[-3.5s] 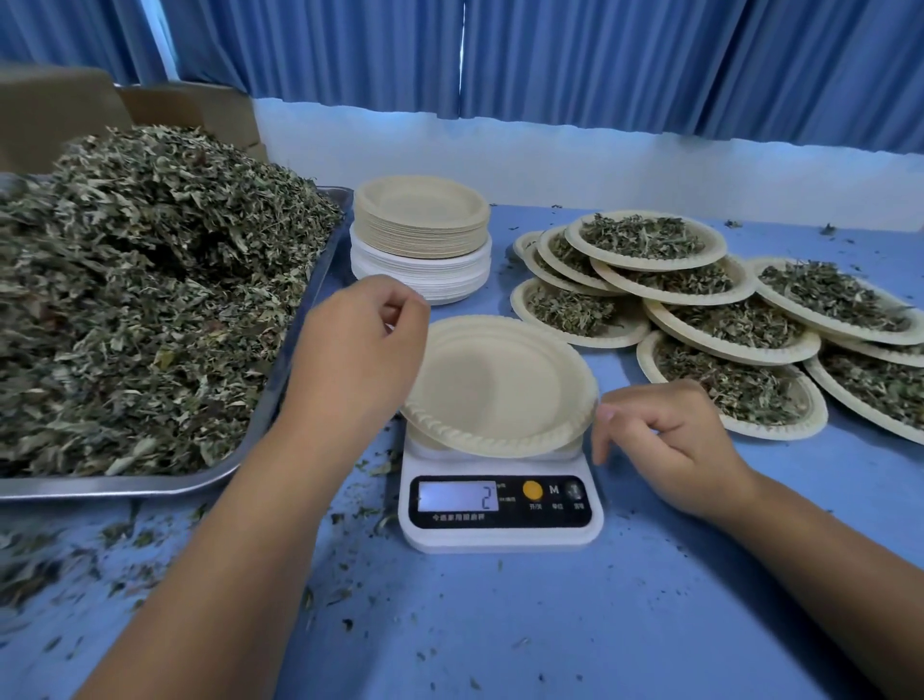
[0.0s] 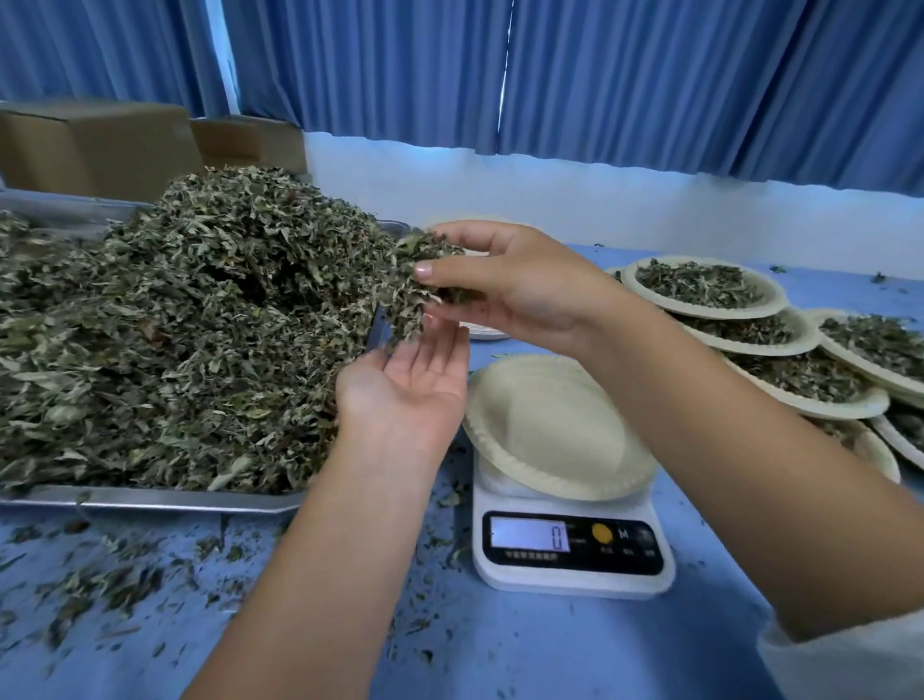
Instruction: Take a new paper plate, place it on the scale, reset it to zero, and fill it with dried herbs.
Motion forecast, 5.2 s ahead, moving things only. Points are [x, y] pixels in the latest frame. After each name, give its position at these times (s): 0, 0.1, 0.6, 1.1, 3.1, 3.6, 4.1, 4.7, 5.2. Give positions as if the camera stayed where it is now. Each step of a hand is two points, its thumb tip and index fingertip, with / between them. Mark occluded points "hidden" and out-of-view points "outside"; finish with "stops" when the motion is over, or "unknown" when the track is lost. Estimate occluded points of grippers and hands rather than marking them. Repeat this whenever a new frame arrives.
clump of dried herbs: [420, 283] [460, 284] [536, 358] [558, 424] [558, 424] [558, 424] [558, 424] [558, 424] hidden
clump of dried herbs: hidden hidden hidden hidden hidden [292, 367] [381, 283] [546, 384] [518, 406]
left hand: [389, 342]/[430, 317] [396, 339]/[445, 317] [461, 311]/[507, 314] [480, 303]/[509, 315] unknown
right hand: [419, 280]/[416, 249] [467, 278]/[456, 249] [549, 359]/[535, 332] [555, 391]/[540, 364] unknown

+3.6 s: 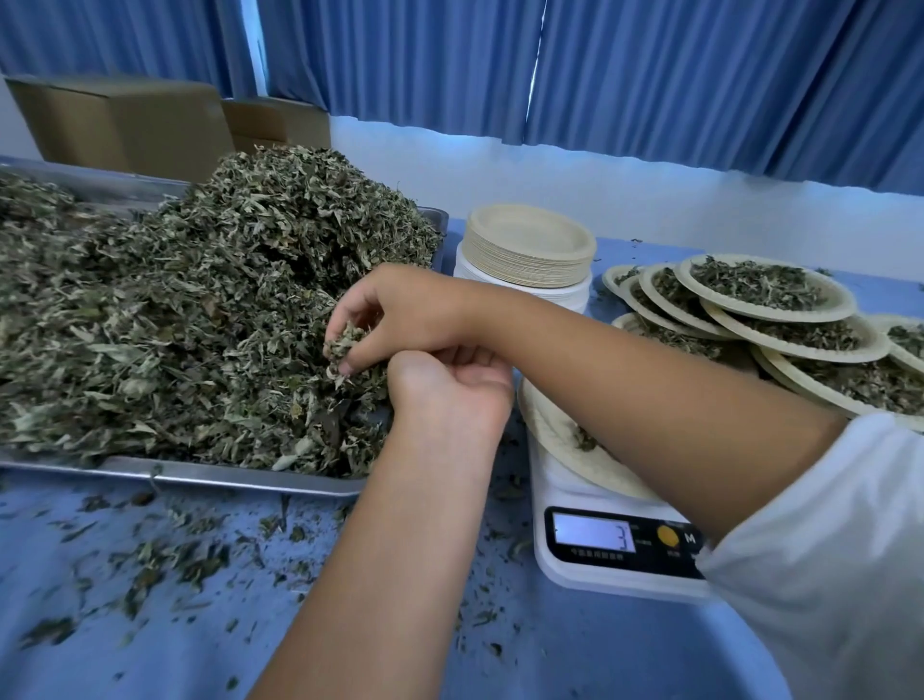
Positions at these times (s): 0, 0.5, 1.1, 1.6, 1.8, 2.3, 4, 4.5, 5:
clump of dried herbs: [348, 351] [452, 269] [611, 380] [580, 402] hidden hidden hidden hidden hidden
clump of dried herbs: hidden hidden hidden hidden hidden hidden hidden [342, 304] [469, 285]
right hand: [339, 368]/[326, 342] [437, 278]/[426, 255] [593, 377]/[583, 357] [583, 376]/[569, 367] [572, 418]/[560, 406] [563, 381]/[559, 371] [306, 418]/[291, 409] [321, 308]/[320, 289] [457, 264]/[467, 243]

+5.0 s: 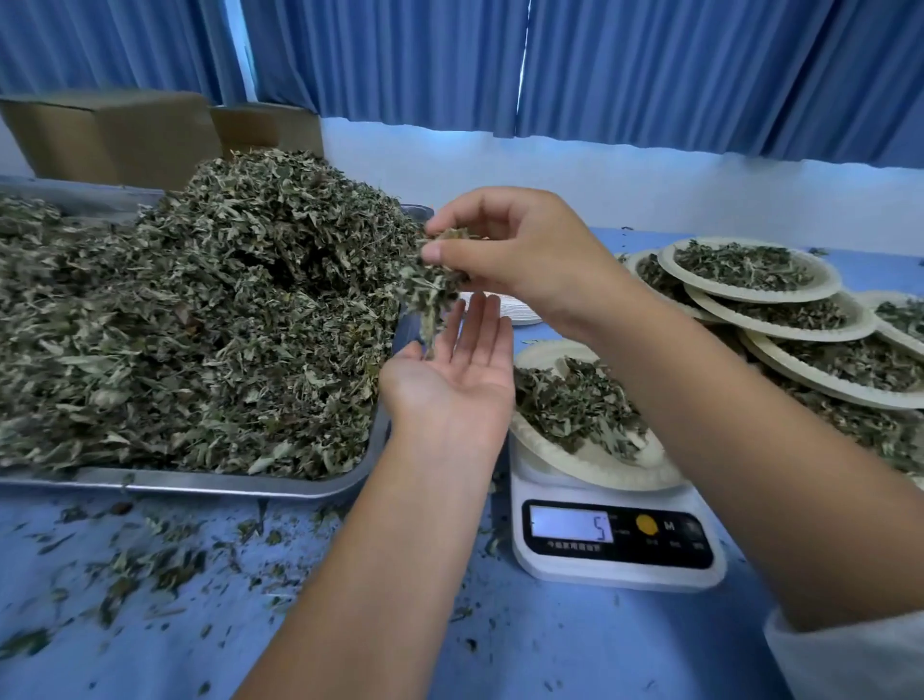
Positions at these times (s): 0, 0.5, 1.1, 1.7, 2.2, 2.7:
clump of dried herbs: [436, 280] [566, 327] [584, 356] [597, 320] [617, 398] hidden
left hand: [423, 330]/[476, 298] [451, 327]/[514, 307] [479, 324]/[539, 315] [473, 323]/[534, 316] stops
right hand: [423, 259]/[431, 238] [550, 313]/[552, 298] [565, 366]/[564, 352] [573, 337]/[578, 321] [596, 387]/[596, 371] [586, 441]/[586, 434]

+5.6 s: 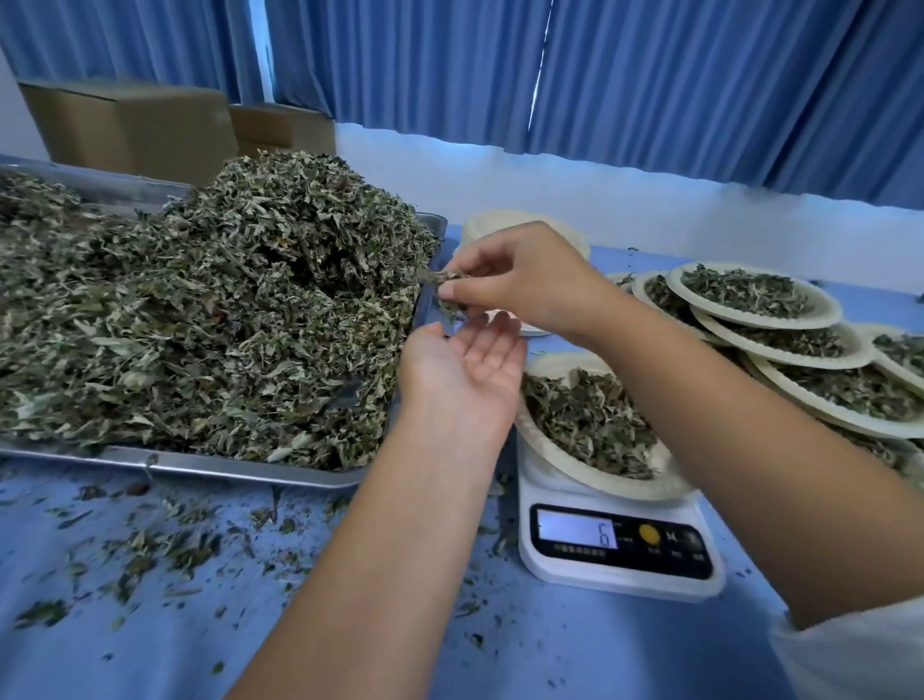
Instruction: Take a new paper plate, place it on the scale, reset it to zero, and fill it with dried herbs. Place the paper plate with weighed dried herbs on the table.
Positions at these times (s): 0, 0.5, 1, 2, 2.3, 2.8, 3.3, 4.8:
beige paper plate: [609, 426] [609, 426] [609, 426] [609, 426] [609, 426] [609, 426] [653, 436] [893, 612]
small pinch of dried herbs: [449, 292] [573, 361] [587, 369] hidden hidden hidden hidden hidden
right hand: [443, 296]/[444, 284] [585, 365]/[580, 351] [580, 355]/[573, 354] [579, 340]/[549, 357] [593, 341]/[565, 355] [654, 371]/[653, 368] [702, 384]/[695, 397] [903, 523]/[909, 522]

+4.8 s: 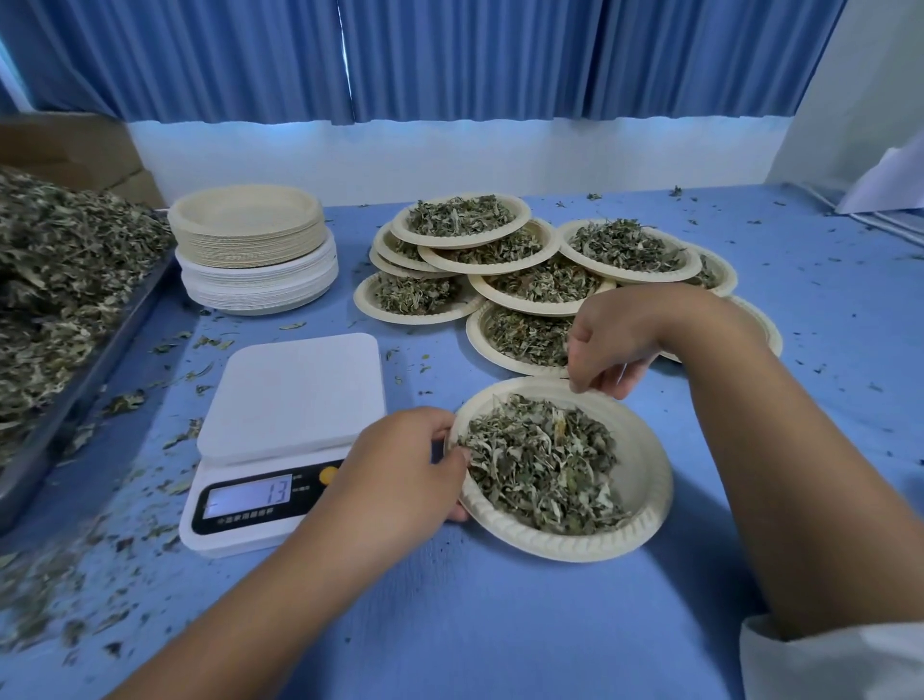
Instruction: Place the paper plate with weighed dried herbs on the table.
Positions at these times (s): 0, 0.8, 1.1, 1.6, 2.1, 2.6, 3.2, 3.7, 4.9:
beige paper plate: [560, 466] [554, 442] [550, 431] stops
paper plate filled with herbs: [537, 335] [537, 335] [537, 335] [537, 335] [537, 335] [536, 313] [536, 315] [535, 312] [524, 293]
left hand: [465, 439]/[488, 446] [458, 418]/[472, 431] [455, 410]/[460, 421] [460, 343]/[456, 343] [436, 321]/[444, 317] [428, 311]/[436, 315] [450, 313]/[448, 305] [462, 312]/[481, 299] [458, 300]/[470, 283]
right hand: [573, 389]/[581, 387] [566, 373]/[571, 373] [560, 362]/[567, 364] [613, 334]/[604, 341] [637, 329]/[617, 319] [634, 326]/[612, 329] [618, 329]/[599, 315] [599, 341]/[581, 332] [595, 317]/[581, 314]

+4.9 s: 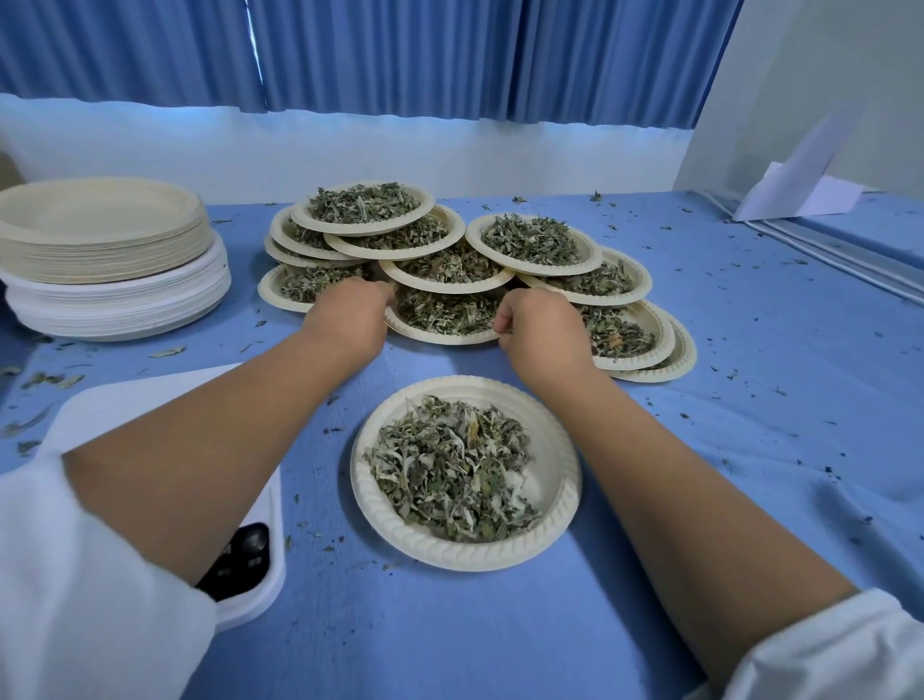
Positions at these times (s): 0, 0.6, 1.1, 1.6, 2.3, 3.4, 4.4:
beige paper plate: [465, 472] [465, 472] [468, 468] [456, 405] [479, 284] [502, 223] [505, 220]
left hand: [375, 315]/[388, 294] [374, 316]/[380, 319] [442, 393]/[429, 403] [427, 341]/[417, 351] [402, 264]/[402, 266] [444, 242]/[439, 238] [439, 249]/[445, 249]
right hand: [523, 331]/[508, 328] [495, 347]/[492, 353] [469, 371]/[484, 388] [503, 345]/[501, 356] [559, 275]/[559, 275] [564, 247]/[578, 237] [463, 243]/[473, 265]

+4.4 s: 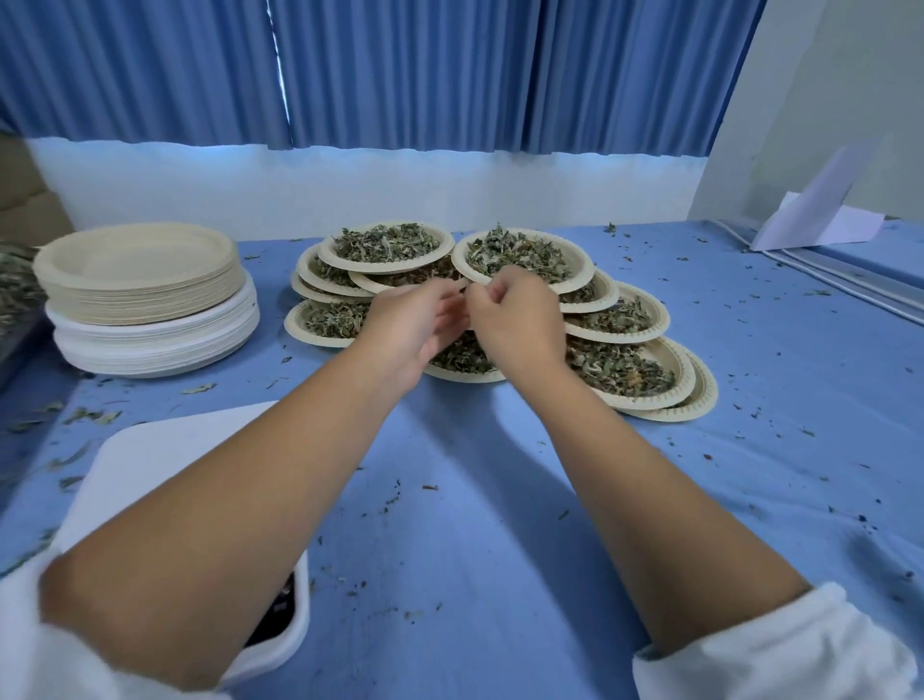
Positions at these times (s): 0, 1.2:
left hand: [457, 291]/[463, 291] outside
right hand: [481, 285]/[490, 307] [105, 282]/[140, 314]

